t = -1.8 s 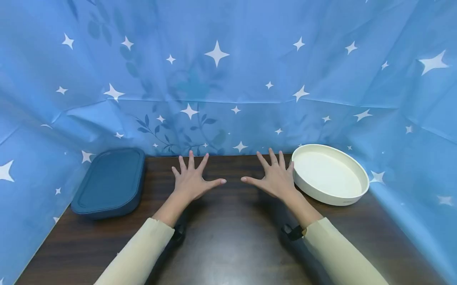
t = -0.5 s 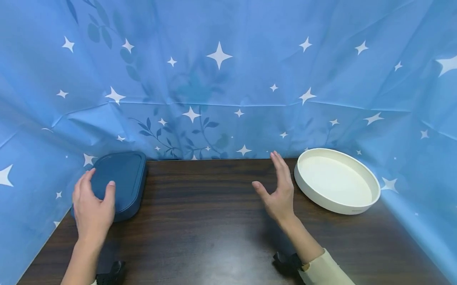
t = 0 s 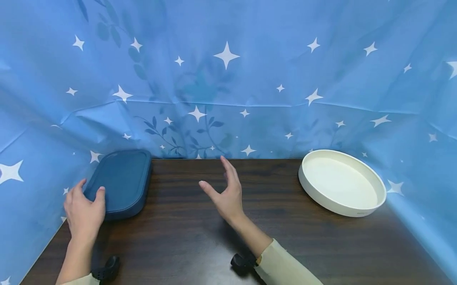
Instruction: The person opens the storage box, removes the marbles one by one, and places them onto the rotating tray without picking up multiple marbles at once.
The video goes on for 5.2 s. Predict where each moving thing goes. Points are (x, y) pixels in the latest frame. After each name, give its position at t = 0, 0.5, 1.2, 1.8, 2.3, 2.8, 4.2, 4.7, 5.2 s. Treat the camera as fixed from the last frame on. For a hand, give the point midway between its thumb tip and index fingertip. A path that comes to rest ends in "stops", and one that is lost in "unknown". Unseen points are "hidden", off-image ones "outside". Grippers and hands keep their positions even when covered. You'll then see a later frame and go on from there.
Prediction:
dark blue storage box: (118, 191) (118, 191) (120, 189) (129, 190) (142, 191) (160, 190) (211, 186) (227, 185) (239, 184)
dark blue box lid: (118, 180) (118, 180) (119, 180) (128, 181) (141, 183) (159, 182) (211, 178) (227, 177) (239, 177)
left hand: (90, 184) (82, 188) (90, 191) (97, 195) (113, 196) (132, 195) (189, 188) (207, 186) (219, 186)
right hand: (214, 168) (182, 173) (147, 190) (154, 190) (168, 191) (185, 192) (237, 194) (253, 193) (266, 193)

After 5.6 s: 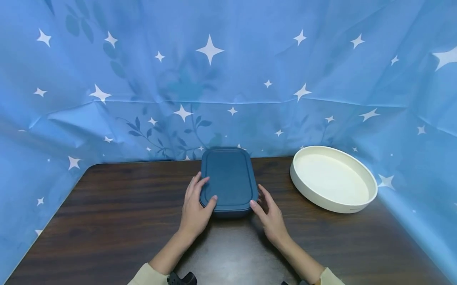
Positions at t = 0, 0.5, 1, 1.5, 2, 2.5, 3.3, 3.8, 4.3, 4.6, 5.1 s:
dark blue box lid: (228, 177) (228, 178) (228, 178) (229, 177) (227, 172) (222, 170) (198, 174) (186, 174) (178, 175) (172, 178) (174, 186)
left hand: (217, 188) (231, 203) (231, 203) (231, 202) (229, 199) (219, 194) (188, 193) (173, 196) (165, 195) (163, 198) (167, 210)

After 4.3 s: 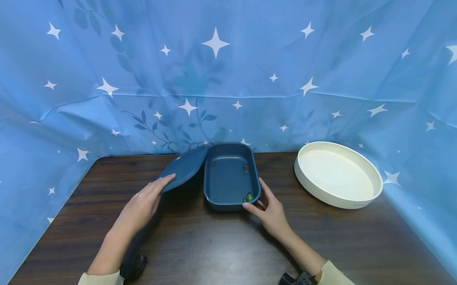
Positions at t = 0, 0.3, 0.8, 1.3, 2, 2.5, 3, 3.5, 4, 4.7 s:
dark blue box lid: (184, 169) (177, 172) (179, 180) stops
left hand: (170, 188) (168, 190) (172, 203) (175, 206) (176, 209) (177, 209) (191, 182) (211, 173) (214, 180) (212, 179)

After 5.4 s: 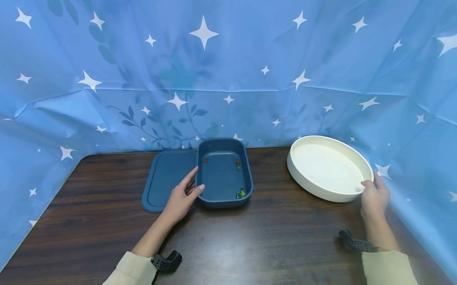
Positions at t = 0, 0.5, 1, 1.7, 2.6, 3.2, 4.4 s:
round white rotating tray: (330, 168) (326, 171) (316, 173) (299, 176) (291, 178) stops
right hand: (377, 178) (371, 179) (361, 177) (342, 173) (333, 172) stops

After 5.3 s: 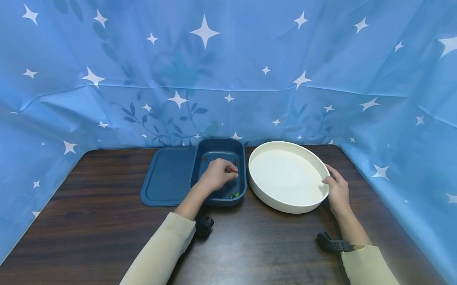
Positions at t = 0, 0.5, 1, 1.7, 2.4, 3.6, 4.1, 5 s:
pale green glass marble: (237, 173) (256, 166) (280, 170) (286, 176) (286, 179) (287, 187) stops
left hand: (242, 176) (260, 168) (285, 171) (290, 177) (290, 178) (241, 184) (243, 175) (238, 178)

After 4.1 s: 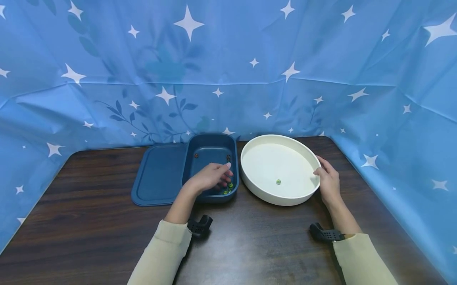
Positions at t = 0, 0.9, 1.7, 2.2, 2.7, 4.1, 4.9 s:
yellow-green glass marble: (231, 185) (231, 185) (229, 180) (232, 172) (242, 160) (272, 175) (274, 179)
left hand: (234, 171) (230, 174) (232, 181) (235, 173) (245, 163) (274, 176) (270, 160)

